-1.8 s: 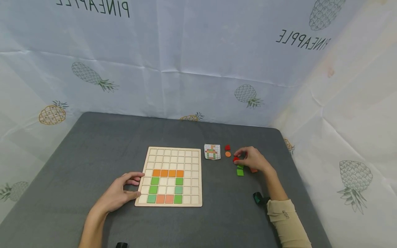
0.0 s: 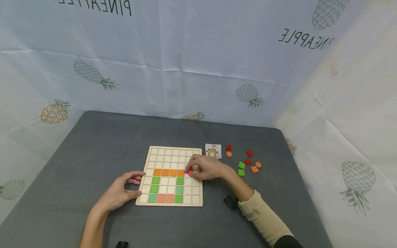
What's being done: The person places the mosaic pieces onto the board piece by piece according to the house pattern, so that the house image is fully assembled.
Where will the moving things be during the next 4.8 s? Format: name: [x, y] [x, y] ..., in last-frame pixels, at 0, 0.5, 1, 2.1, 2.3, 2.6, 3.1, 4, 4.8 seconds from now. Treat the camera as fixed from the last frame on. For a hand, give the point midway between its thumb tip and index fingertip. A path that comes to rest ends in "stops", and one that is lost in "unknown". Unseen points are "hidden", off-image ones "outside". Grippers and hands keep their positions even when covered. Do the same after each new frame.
red quarter-circle mosaic piece: [229, 147] [229, 147] [229, 147] [228, 148] [229, 148] [229, 148] [228, 147] [193, 153] [158, 167]
right hand: [188, 176] [186, 175] [194, 170] [229, 149] [230, 149] [229, 149] [228, 149] [193, 157] [156, 170]

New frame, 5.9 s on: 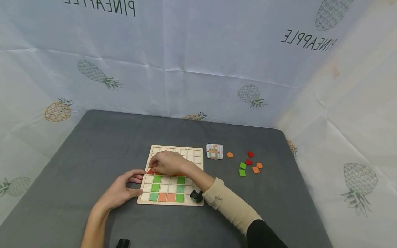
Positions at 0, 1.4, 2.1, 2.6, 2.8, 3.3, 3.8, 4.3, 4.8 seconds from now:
red quarter-circle mosaic piece: [251, 154] [251, 154] [251, 154] [250, 154] [249, 154] [246, 152] [225, 151] [193, 154] [169, 159]
right hand: [149, 171] [220, 154] [249, 154] [251, 157] [251, 157] [246, 155] [224, 154] [192, 158] [168, 163]

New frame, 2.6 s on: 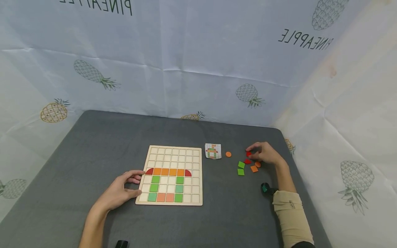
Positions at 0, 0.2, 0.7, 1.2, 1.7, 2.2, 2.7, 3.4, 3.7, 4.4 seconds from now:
red quarter-circle mosaic piece: [249, 154] [247, 154] [244, 151] [223, 150] [191, 154] [168, 159] [159, 163] stops
right hand: [250, 156] [249, 156] [244, 154] [223, 153] [190, 158] [166, 163] [156, 168] [159, 164] [165, 156] [193, 156]

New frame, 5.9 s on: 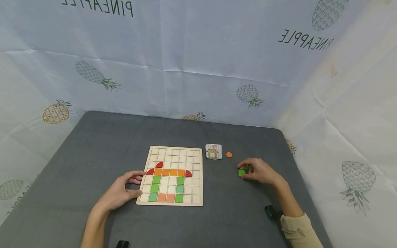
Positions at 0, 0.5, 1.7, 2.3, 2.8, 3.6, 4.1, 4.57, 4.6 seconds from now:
green square mosaic piece: [242, 172] [236, 166] [183, 159] [167, 164] stops
right hand: [240, 175] [234, 169] [179, 162] [163, 167] [166, 167] [189, 164] [215, 164] [234, 167] [235, 167]

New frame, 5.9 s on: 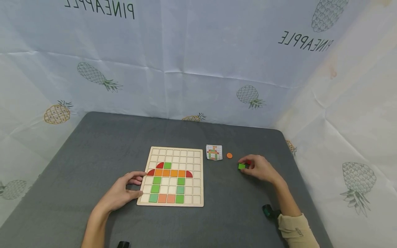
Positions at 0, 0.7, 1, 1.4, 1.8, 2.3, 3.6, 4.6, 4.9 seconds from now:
green square mosaic piece: [242, 166] [212, 160] [197, 160] [183, 162] [176, 165] stops
right hand: [241, 169] [211, 163] [195, 163] [180, 165] [173, 168] [173, 168] [223, 159] [250, 164] [249, 164]

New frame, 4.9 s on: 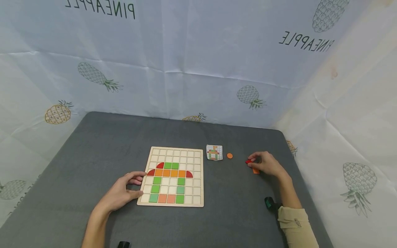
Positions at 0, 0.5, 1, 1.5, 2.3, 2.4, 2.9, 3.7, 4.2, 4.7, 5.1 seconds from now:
red quarter-circle mosaic piece: [249, 161] [240, 156] [208, 160] [189, 165] [184, 165] stops
right hand: [250, 164] [240, 160] [208, 162] [187, 169] [182, 165] [181, 166] [191, 166] [236, 164] [254, 170] [255, 173] [248, 170]

